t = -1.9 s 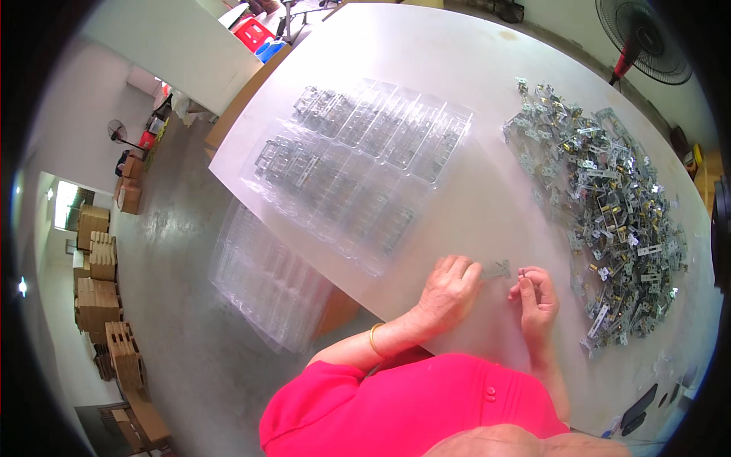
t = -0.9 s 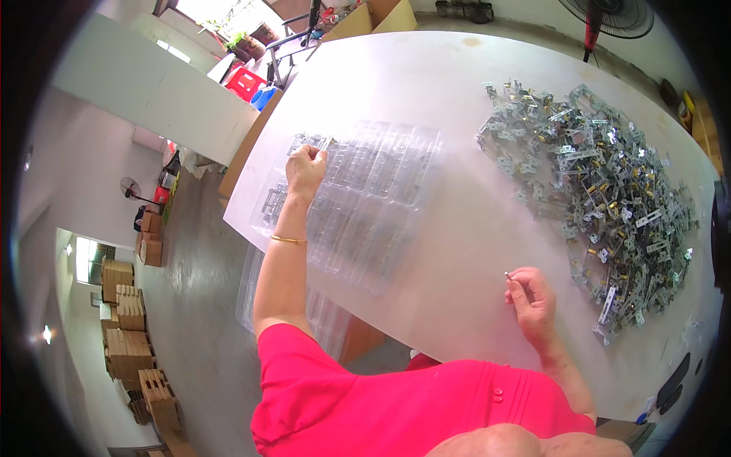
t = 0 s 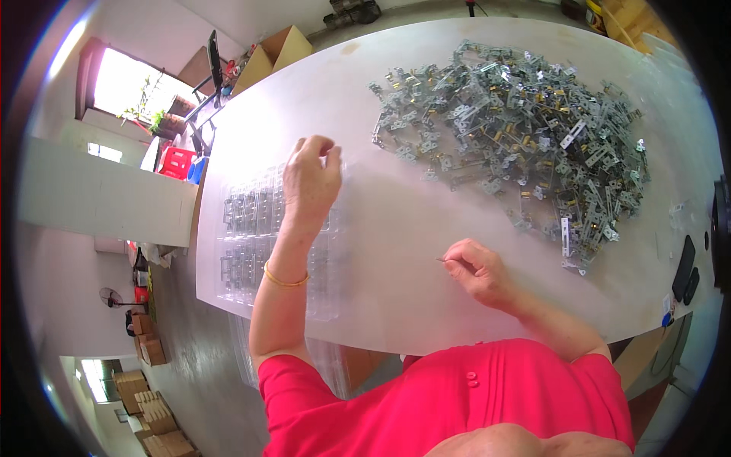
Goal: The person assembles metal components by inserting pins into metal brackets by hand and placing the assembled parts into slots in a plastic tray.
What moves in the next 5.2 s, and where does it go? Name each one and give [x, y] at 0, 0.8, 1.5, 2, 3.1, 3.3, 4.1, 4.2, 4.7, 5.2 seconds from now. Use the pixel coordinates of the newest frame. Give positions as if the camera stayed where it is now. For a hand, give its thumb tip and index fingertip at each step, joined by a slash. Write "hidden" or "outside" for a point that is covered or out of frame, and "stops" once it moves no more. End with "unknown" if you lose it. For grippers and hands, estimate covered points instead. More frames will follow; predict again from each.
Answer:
thin metal pin: [443, 259] [432, 265] [434, 261] [435, 261] [430, 264] [430, 260] [440, 245] [443, 242] [473, 218] [480, 210]
slotted metal bracket: hidden hidden [390, 121] [456, 151] [410, 197] [408, 196] [427, 209] [430, 209] [452, 211] [459, 209]
left hand: [336, 150]/[331, 149] [368, 137]/[363, 139] [380, 122]/[380, 115] [445, 154]/[459, 137] [412, 193]/[415, 183] [409, 193]/[413, 184] [426, 204]/[433, 198] [429, 201]/[438, 196] [445, 214]/[459, 198] [451, 221]/[466, 201]
right hand: [450, 265]/[450, 263] [442, 272]/[445, 267] [443, 269]/[446, 265] [443, 266]/[446, 263] [439, 272]/[439, 275] [439, 268]/[438, 270] [448, 255]/[447, 257] [449, 252]/[447, 255] [478, 223]/[474, 233] [489, 214]/[485, 222]

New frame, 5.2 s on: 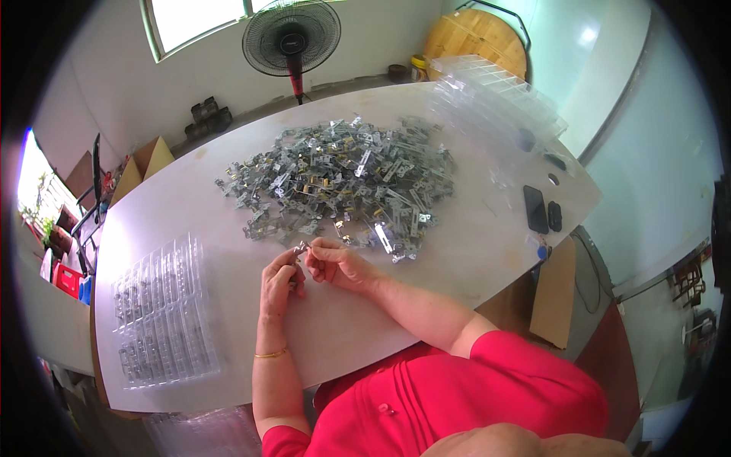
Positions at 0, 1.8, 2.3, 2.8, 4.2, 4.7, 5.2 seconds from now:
slotted metal bracket: [297, 258] [292, 261] [298, 261] [304, 266] [300, 264] [324, 266] [301, 262]
left hand: [293, 268]/[301, 250] [282, 258]/[291, 256] [286, 261]/[295, 258] [299, 269]/[300, 265] [291, 264]/[299, 260] [311, 267]/[309, 267] [295, 260]/[296, 263]
right hand: [316, 247]/[315, 255] [309, 252]/[309, 255] [312, 263]/[313, 264] [313, 262]/[313, 255] [313, 261]/[315, 262] [325, 253]/[321, 263] [318, 264]/[317, 261]

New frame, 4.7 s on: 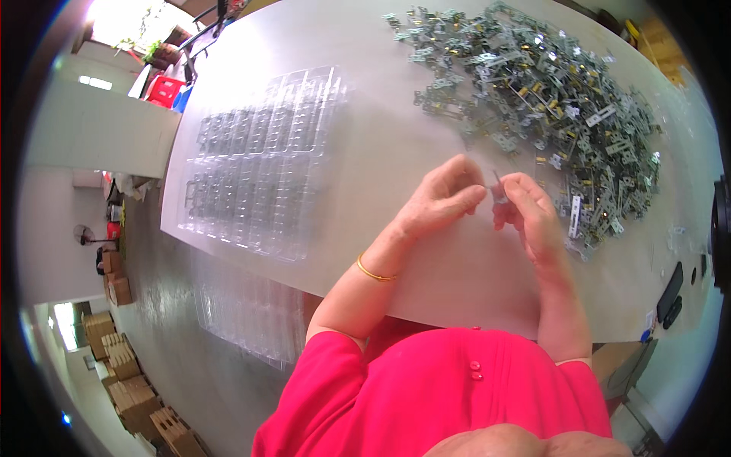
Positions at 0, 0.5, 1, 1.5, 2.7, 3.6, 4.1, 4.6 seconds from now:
thin metal pin: [497, 178] [493, 181] [521, 170] [502, 177] [510, 169] [491, 177] [501, 173] [493, 177]
slotted metal bracket: [497, 195] [477, 177] [484, 173] [459, 166] [478, 174] [483, 182] [477, 170] [476, 173]
left hand: [483, 189]/[479, 185] [469, 169]/[467, 170] [453, 156]/[473, 154] [450, 154]/[465, 167] [475, 168]/[472, 183] [484, 185]/[474, 188] [466, 161]/[471, 186] [467, 163]/[468, 184]
right hand: [508, 182]/[495, 188] [497, 196]/[499, 192] [520, 183]/[514, 176] [503, 187]/[499, 187] [508, 184]/[510, 186] [498, 186]/[498, 182] [504, 183]/[503, 186] [497, 187]/[498, 190]

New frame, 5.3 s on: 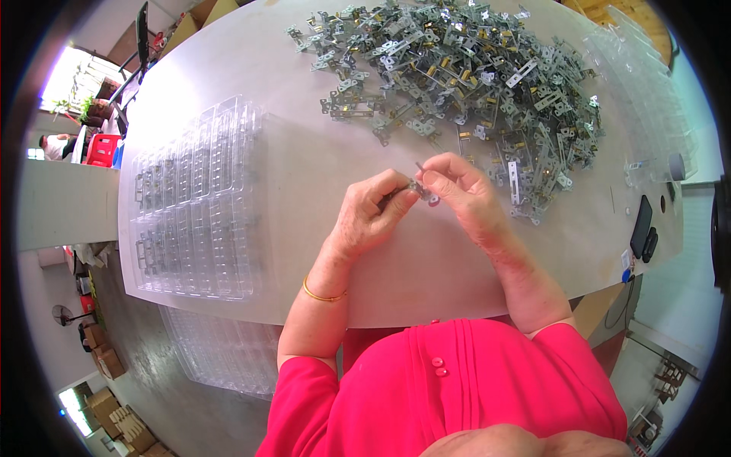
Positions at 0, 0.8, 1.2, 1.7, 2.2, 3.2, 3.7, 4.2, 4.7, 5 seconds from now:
thin metal pin: [419, 167] [439, 147] [430, 154] [427, 158] [414, 166] [421, 167] [418, 167] [413, 171] [394, 186] [410, 178]
slotted metal bracket: [420, 191] [427, 171] [408, 159] [408, 167] [389, 161] [377, 160] [253, 197] [174, 231] [176, 238] hidden
left hand: [415, 192]/[406, 192] [407, 187]/[406, 191] [398, 170]/[392, 169] [410, 179]/[404, 173] [369, 164]/[363, 178] [372, 171]/[365, 167] [186, 230]/[180, 228] [175, 240]/[174, 243] [177, 240]/[173, 242] [193, 219]/[190, 214]
right hand: [429, 173]/[421, 170] [448, 155]/[446, 148] [442, 163]/[443, 160] [432, 174]/[434, 170] [426, 176]/[428, 176] [427, 177]/[426, 179] [426, 176]/[424, 179] [421, 180]/[422, 184] [411, 189]/[411, 184] [423, 185]/[423, 180]

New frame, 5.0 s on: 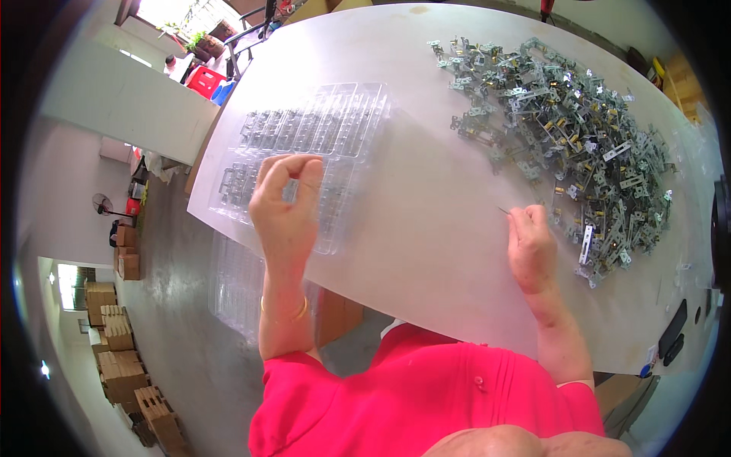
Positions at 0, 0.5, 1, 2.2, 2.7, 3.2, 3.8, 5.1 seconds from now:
thin metal pin: [504, 210] [510, 204] [522, 196] [522, 196] [522, 196] [522, 196] [517, 188] hidden
left hand: [315, 166]/[313, 161] [429, 390]/[482, 338] outside/[499, 449] [269, 170]/[216, 228] [316, 338]/[264, 320] [498, 353]/[422, 340] [481, 265]/[479, 262] [478, 153]/[479, 147]
right hand: [511, 220]/[513, 216] [516, 215]/[518, 205] [593, 381]/[540, 338] unknown

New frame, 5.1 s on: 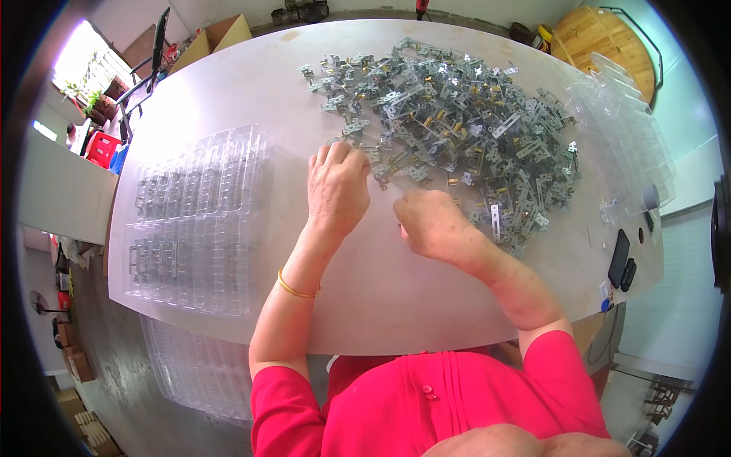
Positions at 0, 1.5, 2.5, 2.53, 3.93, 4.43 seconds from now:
thin metal pin: hidden [405, 216] [407, 208] [406, 209] [420, 201] [409, 204]
slotted metal bracket: [356, 149] [373, 203] [394, 204] stops
left hand: [362, 170]/[362, 163] [370, 185]/[376, 192] [387, 197]/[385, 207] [387, 198]/[385, 208] [382, 199]/[379, 208] [380, 197]/[376, 207]
right hand: [411, 222]/[408, 218] [405, 221]/[409, 216] [409, 219]/[411, 214] [410, 219]/[411, 213] [423, 212]/[426, 209] [415, 216]/[416, 214]

